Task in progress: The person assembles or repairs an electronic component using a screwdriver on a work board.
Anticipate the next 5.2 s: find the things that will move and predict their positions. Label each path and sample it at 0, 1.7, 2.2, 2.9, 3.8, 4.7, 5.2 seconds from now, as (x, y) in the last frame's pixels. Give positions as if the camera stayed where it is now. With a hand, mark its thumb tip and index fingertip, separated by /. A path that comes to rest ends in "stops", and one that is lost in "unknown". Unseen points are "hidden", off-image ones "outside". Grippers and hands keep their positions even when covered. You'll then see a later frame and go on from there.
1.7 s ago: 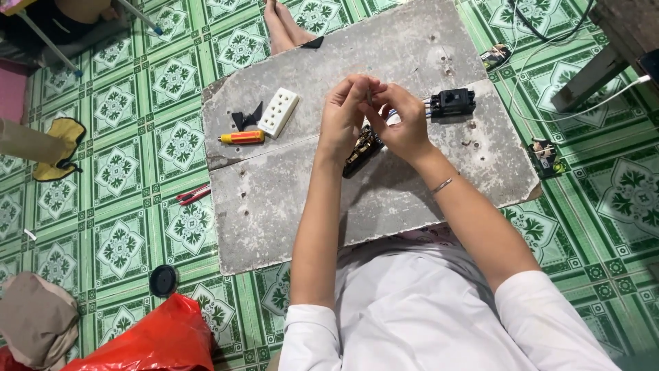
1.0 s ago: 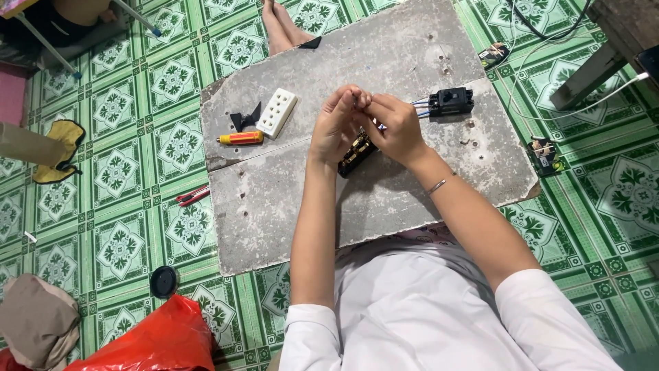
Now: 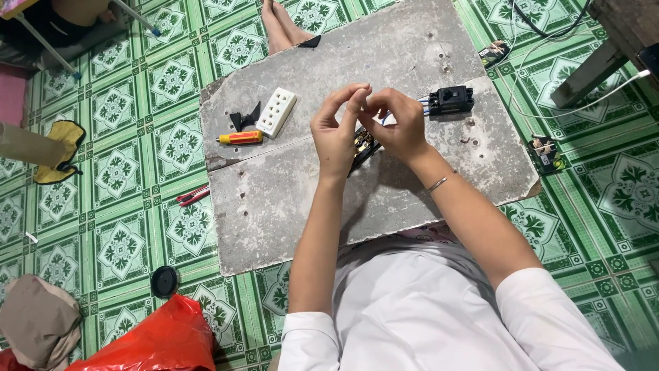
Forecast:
thin metal screwdriver shaft: (366, 105) (366, 104) (358, 112) (360, 112) (358, 117) stops
right hand: (356, 108)/(365, 111) (359, 107)/(360, 108) (352, 120)/(354, 116) (353, 114)/(357, 117) (345, 120)/(355, 128) (351, 120)/(361, 130) (356, 124)/(367, 133)

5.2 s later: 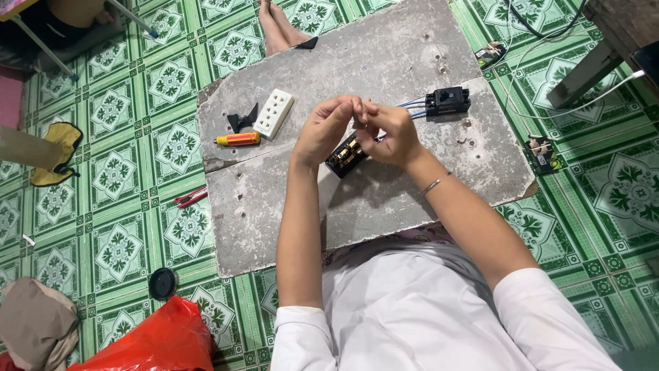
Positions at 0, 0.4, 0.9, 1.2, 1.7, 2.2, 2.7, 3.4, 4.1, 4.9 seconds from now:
left hand: (352, 100)/(365, 108) (354, 103)/(366, 110) (352, 105)/(363, 112) (342, 102)/(355, 107) (342, 102)/(356, 109) (352, 101)/(362, 108) (356, 103)/(358, 95) (352, 106)/(354, 100) (286, 115)/(277, 102) (285, 119)/(280, 108)
right hand: (352, 125)/(363, 134) (398, 102)/(377, 118) (392, 92)/(376, 115) (366, 94)/(361, 126) (348, 122)/(351, 125) (349, 120)/(358, 131) (345, 118)/(355, 122) (349, 122)/(351, 118) (346, 116)/(346, 121) (342, 122)/(346, 113)

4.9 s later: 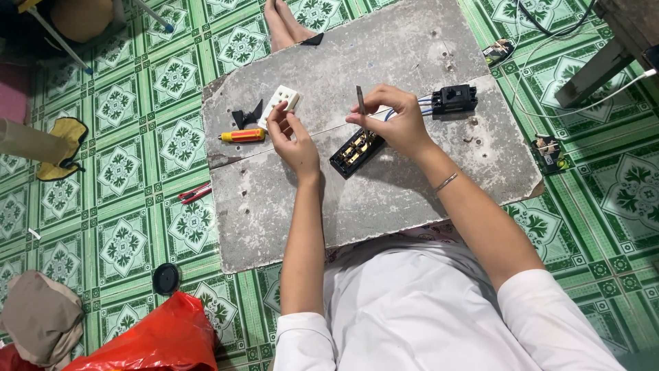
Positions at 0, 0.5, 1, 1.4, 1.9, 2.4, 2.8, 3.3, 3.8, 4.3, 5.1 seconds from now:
thin metal screwdriver shaft: (361, 107) (363, 108) (369, 109) (361, 113) (363, 113) (375, 94) (352, 120) (347, 125) (347, 123) (342, 125) (335, 129)
left hand: (291, 115)/(286, 104) (326, 111)/(326, 101) (369, 94)/(363, 93) (355, 94)/(358, 91) (358, 97)/(364, 94) (314, 105)/(310, 82) (272, 116)/(283, 107) (270, 118)/(280, 109) (270, 118)/(283, 111) (302, 107)/(318, 107) (309, 108)/(321, 109)
right hand: (348, 119)/(353, 110) (350, 118)/(362, 113) (354, 118)/(362, 113) (365, 115)/(349, 110) (365, 124)/(352, 115) (367, 102)/(361, 95) (348, 120)/(340, 118) (344, 125)/(336, 123) (343, 125)/(335, 123) (336, 133)/(336, 126) (332, 134)/(326, 124)

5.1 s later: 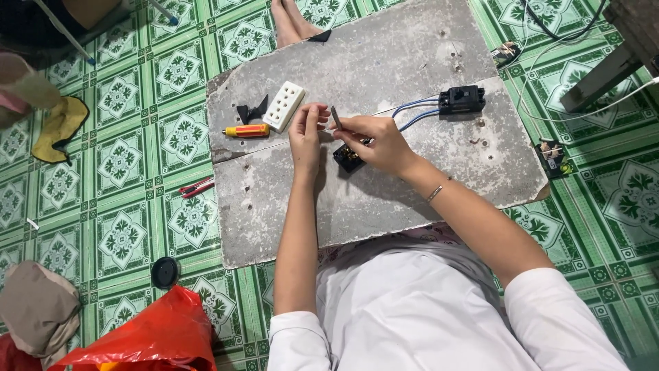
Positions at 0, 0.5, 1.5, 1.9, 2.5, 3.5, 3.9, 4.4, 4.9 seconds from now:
thin metal screwdriver shaft: (340, 127) (340, 123) (342, 126) (345, 130) (344, 126) (355, 107) (361, 99) (360, 103) (359, 105)
left hand: (314, 105)/(327, 107) (316, 104)/(327, 100) (338, 107)/(340, 102) (340, 108)/(341, 103) (344, 109)/(343, 105) (326, 111)/(305, 82) (303, 109)/(296, 99) (292, 113)/(289, 104) (292, 113)/(289, 104)
right hand: (337, 133)/(331, 122) (337, 132)/(333, 123) (339, 136)/(337, 128) (348, 133)/(339, 116) (343, 138)/(336, 124) (348, 120)/(342, 111) (355, 109)/(353, 101) (352, 112)/(353, 104) (352, 115)/(353, 108)

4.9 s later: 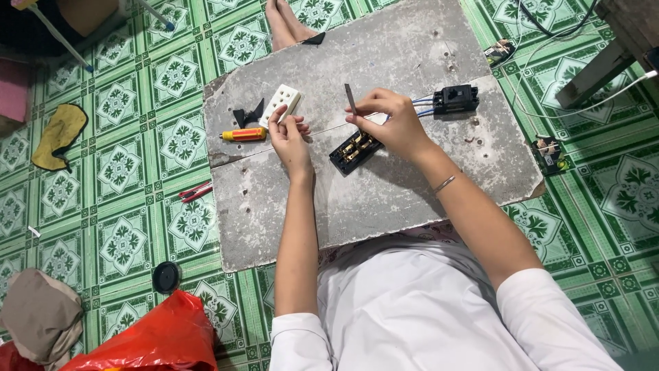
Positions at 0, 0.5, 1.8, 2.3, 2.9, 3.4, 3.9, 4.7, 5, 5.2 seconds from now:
right hand: (347, 118)/(348, 111) (350, 119)/(344, 107) (351, 114)/(346, 94) (347, 119)/(346, 102) (348, 118)/(349, 106) (355, 113)/(343, 103) (349, 115)/(352, 99) stops

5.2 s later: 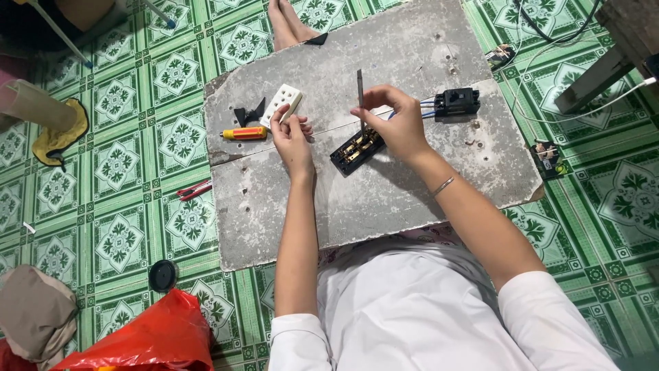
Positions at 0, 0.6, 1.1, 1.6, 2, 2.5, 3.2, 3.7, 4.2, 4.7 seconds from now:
right hand: (354, 112)/(358, 101) (353, 110)/(350, 94) (352, 107)/(351, 94) (357, 104)/(353, 98) (352, 109)/(360, 94) (350, 114)/(356, 104) (351, 113)/(354, 100) (363, 96)/(363, 85) (362, 98)/(363, 84) (358, 103)/(360, 91)

